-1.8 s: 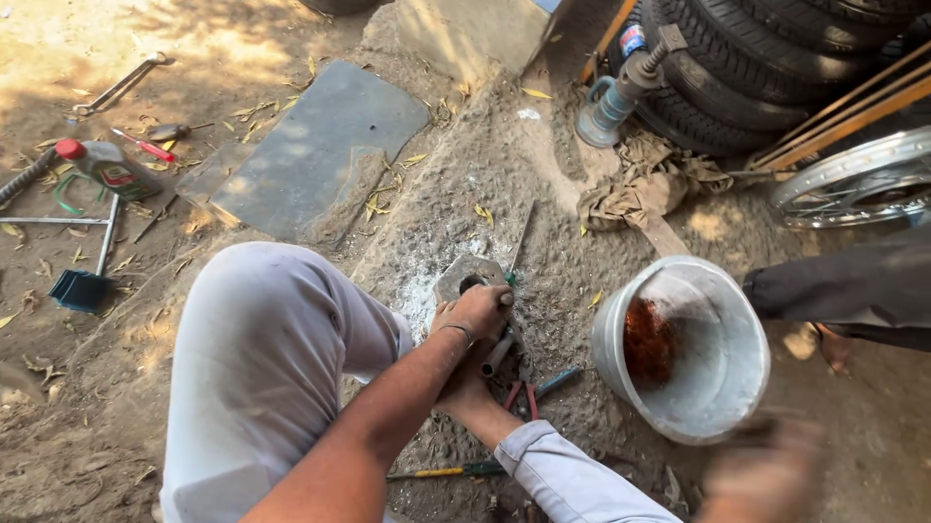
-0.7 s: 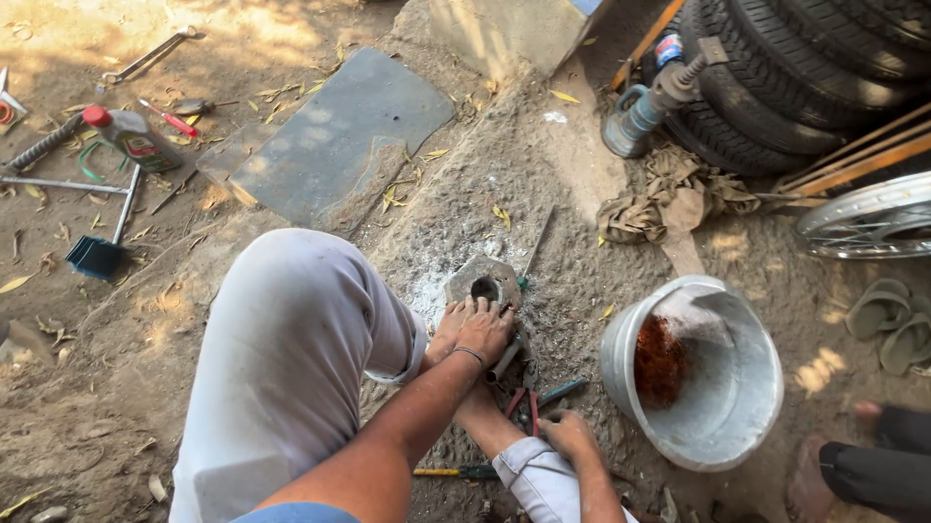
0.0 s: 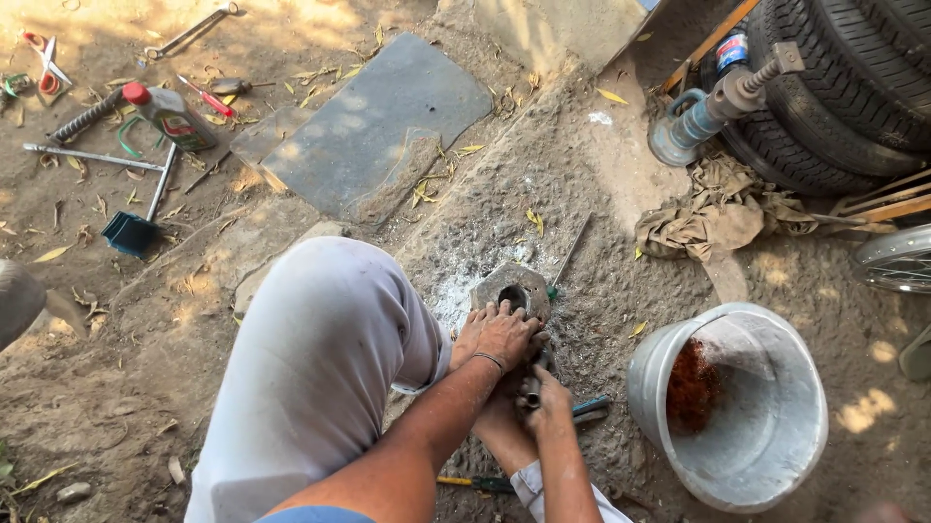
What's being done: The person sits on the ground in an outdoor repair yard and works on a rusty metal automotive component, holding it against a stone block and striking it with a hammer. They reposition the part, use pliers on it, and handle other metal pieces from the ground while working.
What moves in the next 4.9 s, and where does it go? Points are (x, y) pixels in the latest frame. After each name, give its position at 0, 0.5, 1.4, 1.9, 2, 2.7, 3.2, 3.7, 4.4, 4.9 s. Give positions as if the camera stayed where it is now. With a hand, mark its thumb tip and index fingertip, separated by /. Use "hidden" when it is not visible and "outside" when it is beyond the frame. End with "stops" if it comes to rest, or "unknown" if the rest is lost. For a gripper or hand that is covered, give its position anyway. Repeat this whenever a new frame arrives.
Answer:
steel-handled hammer: (534, 384) (678, 428) (627, 443) (612, 428) (639, 425) (596, 382) (630, 385) (783, 391) (812, 398) (556, 364)
grey metal housing with round bore: (535, 346) (529, 301) (529, 321) (528, 340) (529, 340) hidden hidden (528, 339) (529, 337) (524, 322)
left hand: (541, 339)/(535, 327) (534, 298)/(526, 292) (545, 327)/(539, 307) (529, 337)/(524, 325) (524, 332)/(524, 325) (544, 350)/(528, 326) (533, 345)/(526, 329) (541, 347)/(529, 325) (535, 339)/(530, 325) (509, 316)/(517, 297)
right hand: (533, 356)/(526, 360) (632, 455)/(631, 441) (603, 445)/(602, 456) (597, 432)/(590, 444) (627, 434)/(616, 439) (579, 381)/(565, 401) (604, 353)/(598, 364) (745, 394)/(700, 390) (744, 396)/(738, 407) (531, 364)/(536, 382)

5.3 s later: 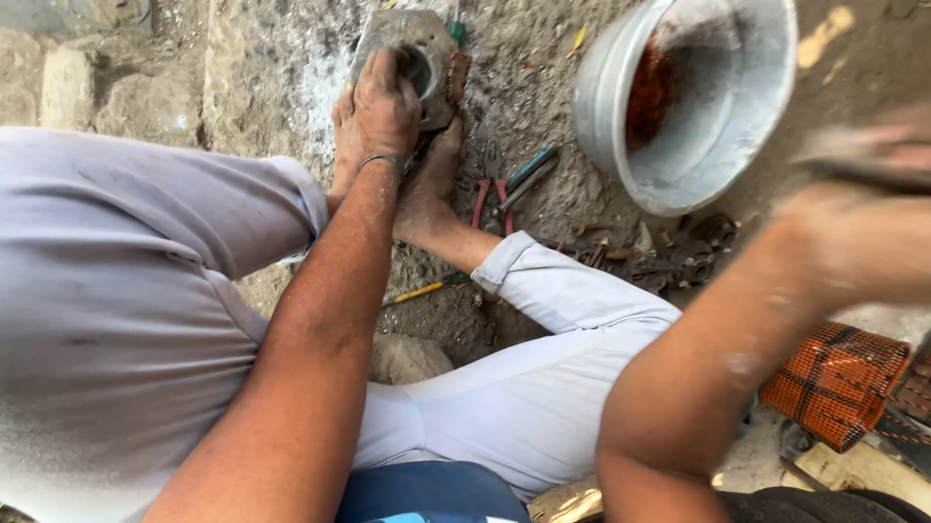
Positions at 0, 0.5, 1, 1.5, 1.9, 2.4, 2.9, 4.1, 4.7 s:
steel-handled hammer: (873, 174) (457, 125) (619, 158) (502, 142) (494, 176) (473, 177) (471, 182) (576, 96) (473, 119)
grey metal housing with round bore: (422, 81) (416, 79) (423, 85) (435, 85) (440, 81) (442, 94) hidden hidden (426, 75)
left hand: (399, 66)/(398, 49) (390, 56)/(388, 34) (391, 65)/(394, 49) (439, 73)/(440, 52) (454, 73)/(455, 49) (459, 74)/(462, 62) (447, 87)/(437, 73) (449, 100)/(436, 79) (413, 74)/(422, 33)
right hand: outside (432, 151)/(458, 163) (606, 134)/(590, 117) (460, 158)/(467, 167) (469, 184)/(484, 190) (458, 174)/(476, 178) (449, 175)/(467, 188) (557, 118)/(532, 143) (451, 124)/(452, 150)

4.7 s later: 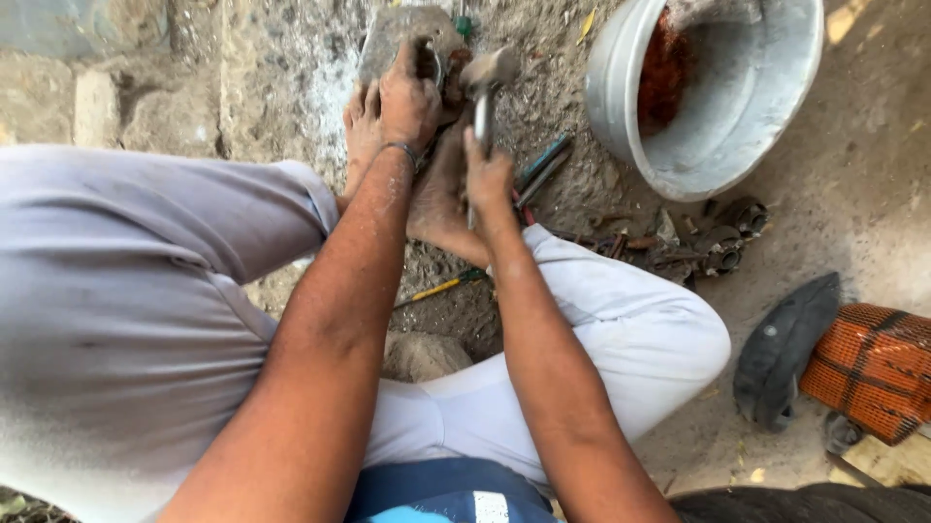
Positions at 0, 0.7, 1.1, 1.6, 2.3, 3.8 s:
steel-handled hammer: (483, 113) (468, 125) (750, 131) (516, 80) (504, 115) (472, 122)
grey metal housing with round bore: (433, 73) (430, 84) (434, 87) (439, 86) (440, 89) (441, 96)
left hand: (421, 72)/(428, 30) (406, 22)/(411, 21) (403, 19)/(403, 11) (421, 19)/(423, 17) (424, 21)/(417, 28) (432, 17)/(417, 13)
right hand: (461, 119)/(463, 146) (455, 127)/(449, 154) (766, 148)/(689, 113) (514, 104)/(495, 136) (498, 112)/(486, 144) (453, 129)/(450, 155)

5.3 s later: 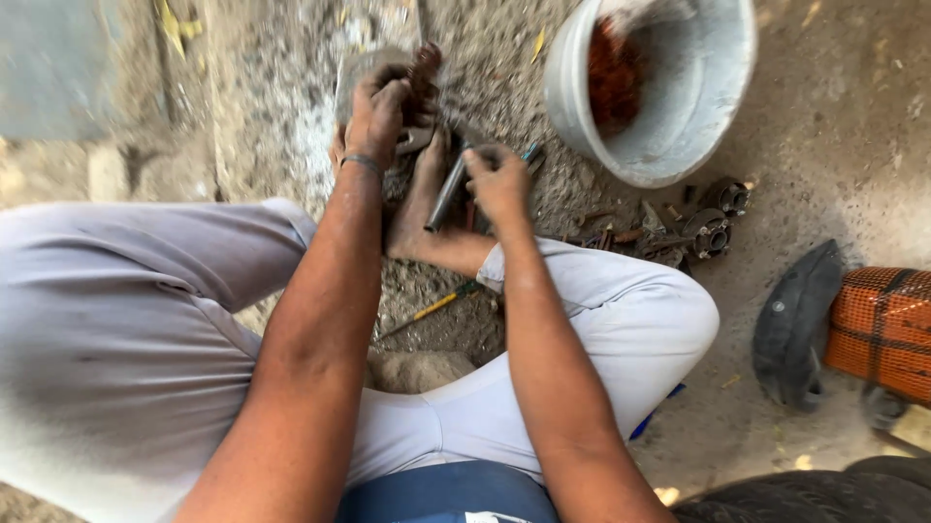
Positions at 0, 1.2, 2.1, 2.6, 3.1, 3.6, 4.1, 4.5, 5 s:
red-handled pliers: (473, 212) (473, 212) (473, 212) (473, 212) hidden hidden hidden (449, 180) (499, 233)
rusty copper coil piece: (423, 77) (485, 182) (477, 105) (477, 111) (444, 85) (465, 45) (442, 39) (458, 41) (474, 60)
left hand: (408, 78)/(418, 64) (498, 190)/(490, 171) (495, 113)/(491, 89) (461, 70)/(514, 53) (378, 47)/(471, 42) outside outside outside (454, 96)/(482, 60)
right hand: (463, 153)/(473, 151) (519, 141)/(489, 152) (554, 132)/(551, 132) (506, 174)/(516, 180) (478, 212)/(487, 205) (465, 210)/(486, 206) (459, 211)/(480, 203) (459, 181)/(475, 168) (522, 185)/(514, 178)

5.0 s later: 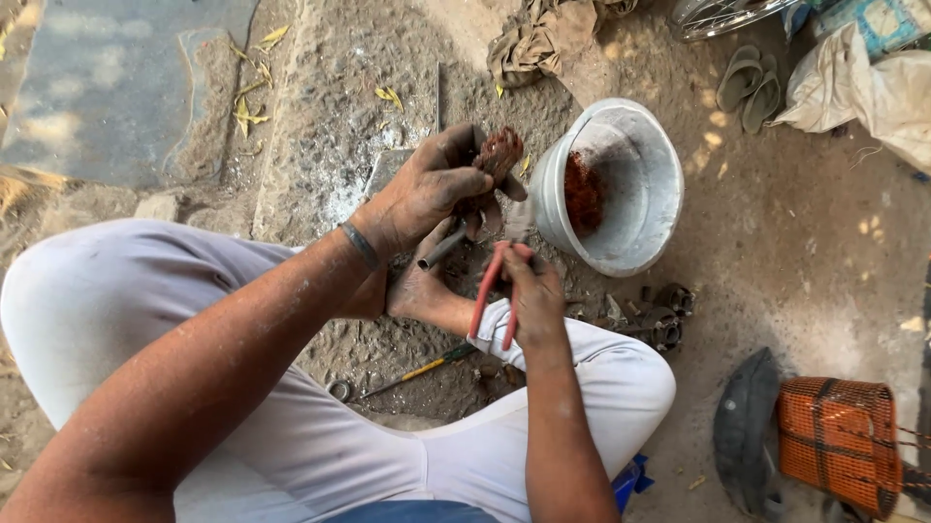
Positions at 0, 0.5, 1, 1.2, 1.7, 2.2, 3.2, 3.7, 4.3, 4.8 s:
red-handled pliers: (503, 276) (471, 265) (476, 255) (477, 260) (474, 258) (478, 258) (466, 291) (461, 269) (516, 234) (593, 249)
rusty copper coil piece: (496, 157) (472, 179) (468, 196) (474, 200) (477, 198) (444, 154) (473, 171) (437, 151) (533, 143) (600, 169)
small rusty metal strip: hidden hidden hidden hidden hidden hidden hidden (469, 178) (538, 146) (646, 193)
left hand: (480, 177)/(500, 158) (472, 161)/(469, 179) (472, 180)/(466, 196) (476, 173)/(475, 195) (470, 172)/(480, 194) (446, 132)/(454, 117) (467, 163)/(503, 158) (451, 159)/(454, 138) (557, 140)/(547, 140) (626, 175)/(610, 173)
right hand: (514, 258)/(507, 253) (458, 304)/(449, 287) (458, 289)/(458, 270) (456, 293)/(460, 267) (450, 293)/(451, 282) (460, 292)/(454, 264) (493, 322)/(473, 348) (468, 310)/(453, 324) (493, 262)/(487, 268) (565, 257)/(551, 265)

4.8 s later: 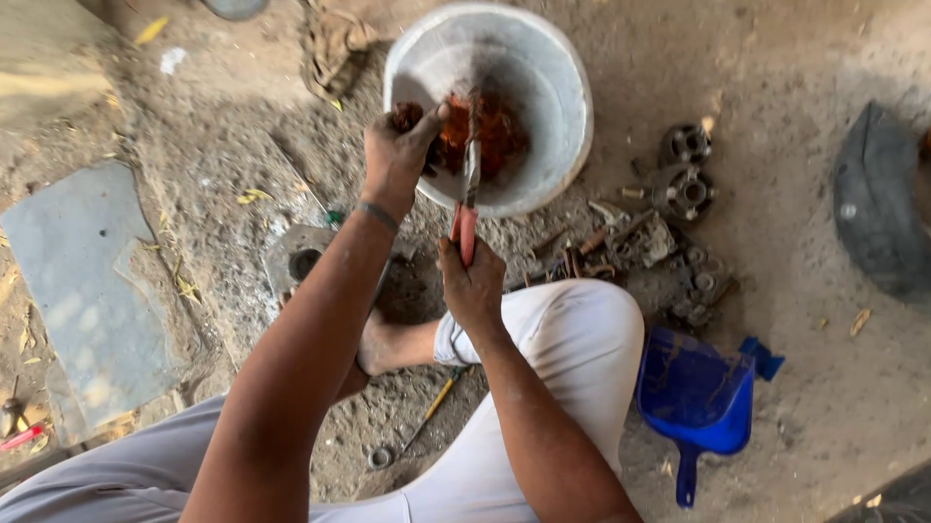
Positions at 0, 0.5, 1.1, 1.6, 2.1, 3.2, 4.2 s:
red-handled pliers: (467, 208) (490, 215) (566, 205) (508, 197) (496, 191) (477, 233) (416, 268)
rusty copper coil piece: (412, 128) (424, 188) (400, 230) (394, 190) (431, 168) hidden hidden
small rusty metal strip: (474, 110) (534, 153) (618, 170) hidden hidden hidden hidden
left hand: (438, 113)/(432, 118) (441, 198)/(442, 183) (423, 243)/(423, 218) (337, 148)/(417, 147) (422, 159)/(431, 136) unknown
right hand: (441, 239)/(441, 253) (478, 236)/(466, 250) (537, 227)/(538, 206) (491, 237)/(481, 211) (470, 236)/(463, 222) (454, 225)/(451, 223) (414, 291)/(425, 294)

